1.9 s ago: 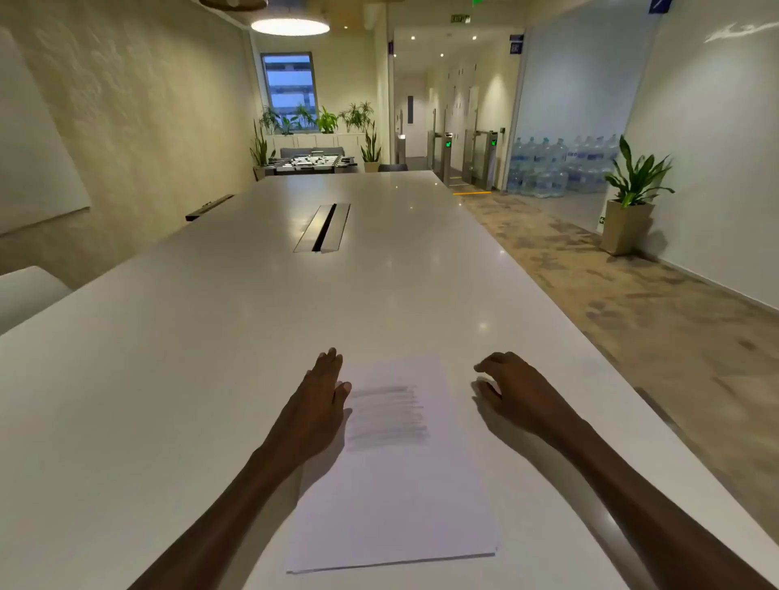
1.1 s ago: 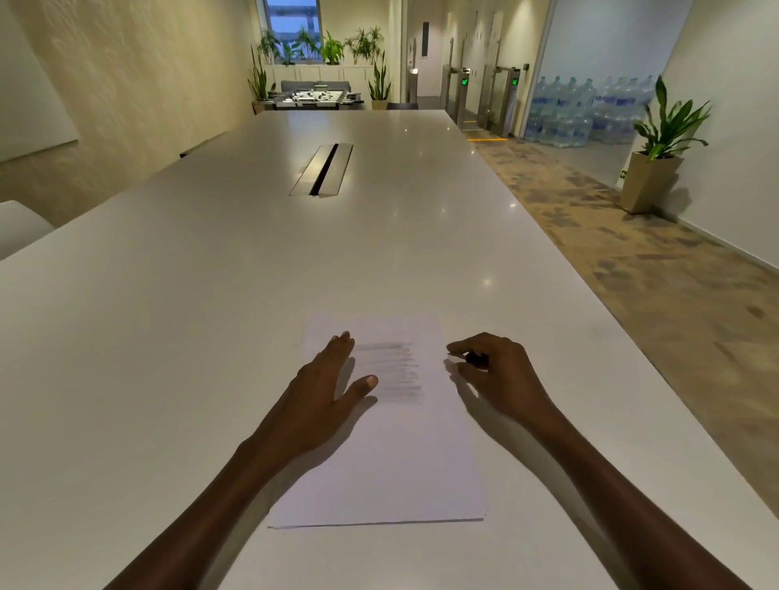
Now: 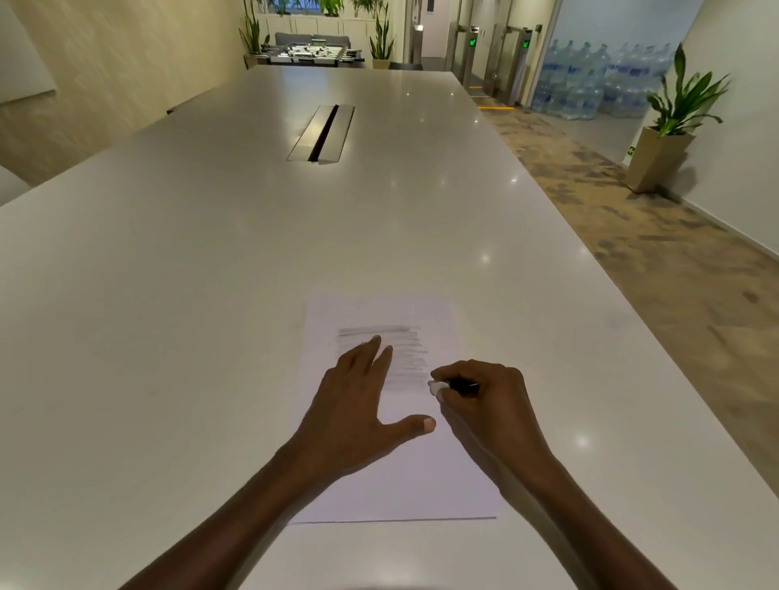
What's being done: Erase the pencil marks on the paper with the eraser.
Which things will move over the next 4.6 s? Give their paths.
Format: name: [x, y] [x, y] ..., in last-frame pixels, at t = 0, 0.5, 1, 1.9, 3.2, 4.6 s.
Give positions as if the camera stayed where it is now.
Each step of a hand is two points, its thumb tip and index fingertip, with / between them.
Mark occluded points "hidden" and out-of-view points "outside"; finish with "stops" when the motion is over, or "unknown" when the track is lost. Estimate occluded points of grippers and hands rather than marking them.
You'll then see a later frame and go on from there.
white eraser with black sleeve: [452, 387] [440, 364] [445, 399] [442, 384] [435, 367] [431, 347]
right hand: [445, 385]/[434, 382] [433, 362]/[424, 362] [441, 396]/[440, 408] [439, 381]/[440, 394] [430, 366]/[432, 376] [421, 343]/[423, 350]

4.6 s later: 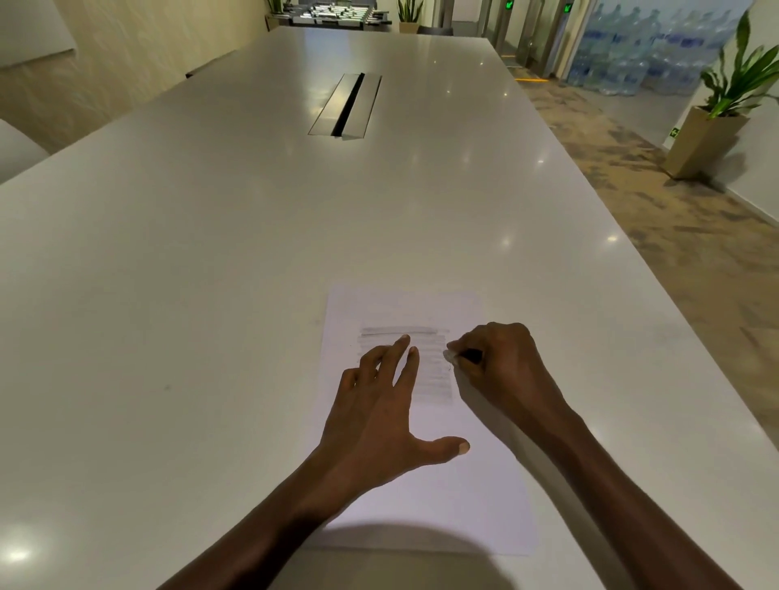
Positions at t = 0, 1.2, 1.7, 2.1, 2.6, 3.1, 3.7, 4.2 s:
white eraser with black sleeve: [463, 355] [461, 339] [461, 354] [450, 317] [462, 346] [467, 323] [459, 343] [454, 345]
left hand: [464, 441]/[415, 342] [463, 442]/[415, 343] [464, 442]/[416, 343] [465, 441]/[414, 343] [463, 442]/[415, 342] [467, 434]/[416, 343] [464, 409]/[416, 320] [465, 414]/[414, 319]
right hand: [452, 351]/[453, 358] [453, 337]/[453, 340] [452, 351]/[451, 353] [443, 314]/[445, 317] [454, 345]/[449, 347] [461, 325]/[451, 320] [449, 340]/[451, 345] [447, 339]/[456, 350]

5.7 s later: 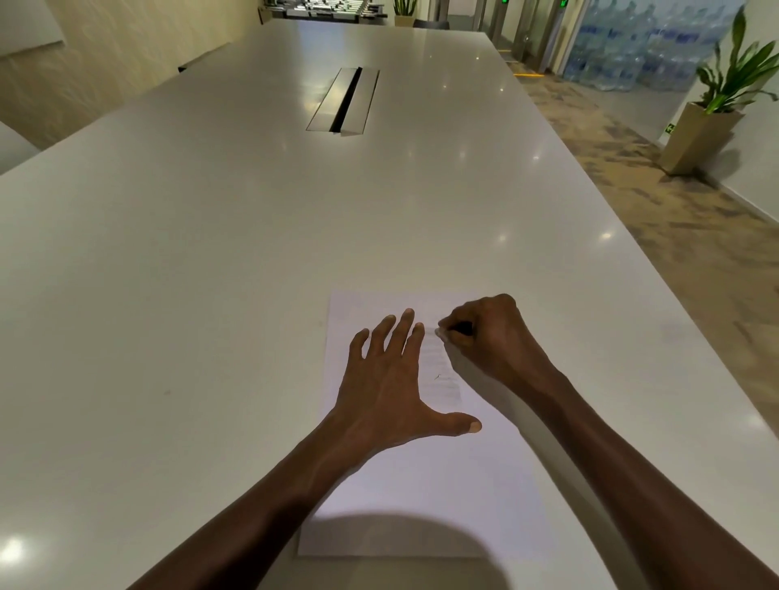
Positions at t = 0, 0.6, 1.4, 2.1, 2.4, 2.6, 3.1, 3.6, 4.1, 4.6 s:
white eraser with black sleeve: [454, 330] [452, 325] [460, 334] [453, 338] [457, 380] [457, 374] [468, 392] [468, 378] [456, 368] [459, 391]
left hand: [476, 421]/[419, 318] [475, 421]/[418, 318] [474, 417]/[417, 317] [475, 417]/[419, 318] [470, 415]/[418, 319] [470, 415]/[419, 318] [472, 415]/[418, 319] [463, 461]/[422, 330] [458, 466]/[426, 331] [458, 466]/[425, 331]
right hand: [445, 324]/[449, 334] [443, 319]/[452, 330] [454, 329]/[460, 337] [444, 331]/[453, 346] [459, 380]/[461, 394] [458, 375]/[464, 393] [474, 392]/[482, 409] [471, 378]/[458, 383] [454, 363]/[455, 379] [460, 386]/[461, 402]

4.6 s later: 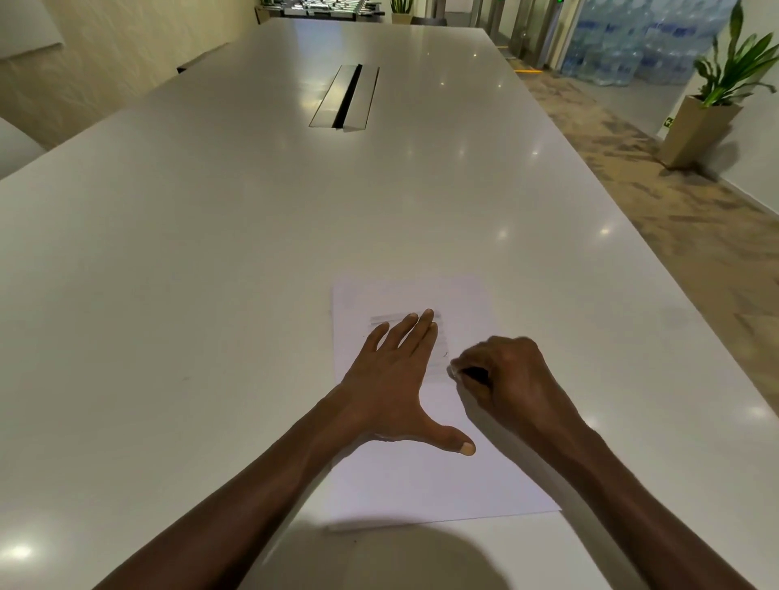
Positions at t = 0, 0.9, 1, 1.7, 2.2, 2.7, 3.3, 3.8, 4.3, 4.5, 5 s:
white eraser with black sleeve: [467, 373] [465, 340] [473, 358] [468, 320] [462, 336] [455, 354] [470, 374] [457, 347] [451, 335] [455, 354] [443, 333]
left hand: [469, 445]/[433, 317] [470, 446]/[435, 316] [470, 447]/[434, 317] [470, 444]/[434, 316] [470, 442]/[433, 316] [454, 413]/[419, 306] [460, 424]/[417, 307] stops
right hand: [469, 368]/[470, 384] [475, 338]/[478, 356] [485, 354]/[486, 370] [476, 317]/[477, 332] [506, 358]/[514, 375] [448, 355]/[442, 350] [461, 374]/[452, 375] [454, 349]/[450, 358] [447, 334]/[447, 344] [456, 355]/[453, 362] [443, 330]/[443, 344]

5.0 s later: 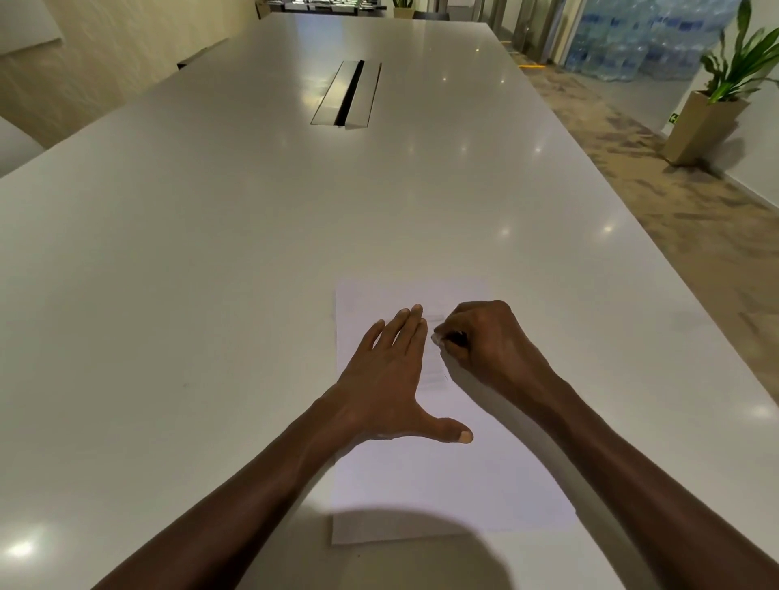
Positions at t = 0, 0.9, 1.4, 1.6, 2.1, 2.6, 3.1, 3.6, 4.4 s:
white eraser with black sleeve: [448, 338] [459, 339] [448, 302] [452, 330] [448, 310] [442, 307] [453, 336] [464, 314] [480, 330]
left hand: [468, 434]/[422, 314] [469, 435]/[421, 311] [469, 433]/[420, 309] [468, 434]/[422, 309] [466, 434]/[420, 310] [467, 434]/[421, 311] [465, 436]/[421, 313] [466, 436]/[420, 312] [447, 429]/[410, 298]
right hand: [448, 335]/[448, 349] [461, 336]/[457, 346] [443, 301]/[441, 304] [451, 327]/[447, 336] [443, 310]/[444, 318] [434, 303]/[438, 314] [449, 332]/[451, 344] [473, 314]/[471, 322] [474, 332]/[463, 324]

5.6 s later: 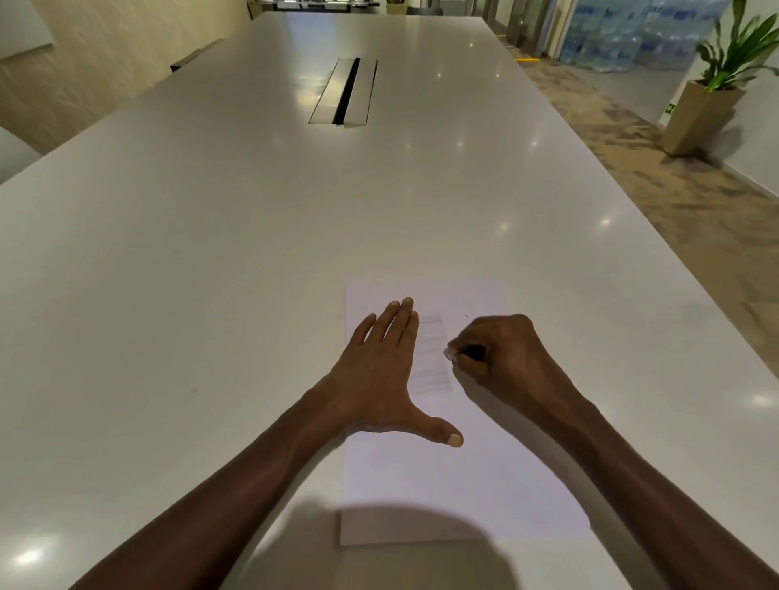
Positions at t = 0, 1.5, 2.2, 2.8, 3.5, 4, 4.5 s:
white eraser with black sleeve: [464, 352] [449, 370] [459, 370] [440, 321] [453, 346] [452, 323] [449, 305]
right hand: [466, 356]/[461, 363] [452, 364]/[455, 387] [462, 367]/[448, 377] [432, 318]/[433, 327] [450, 341]/[450, 353] [447, 322]/[446, 329] [444, 305]/[441, 312]

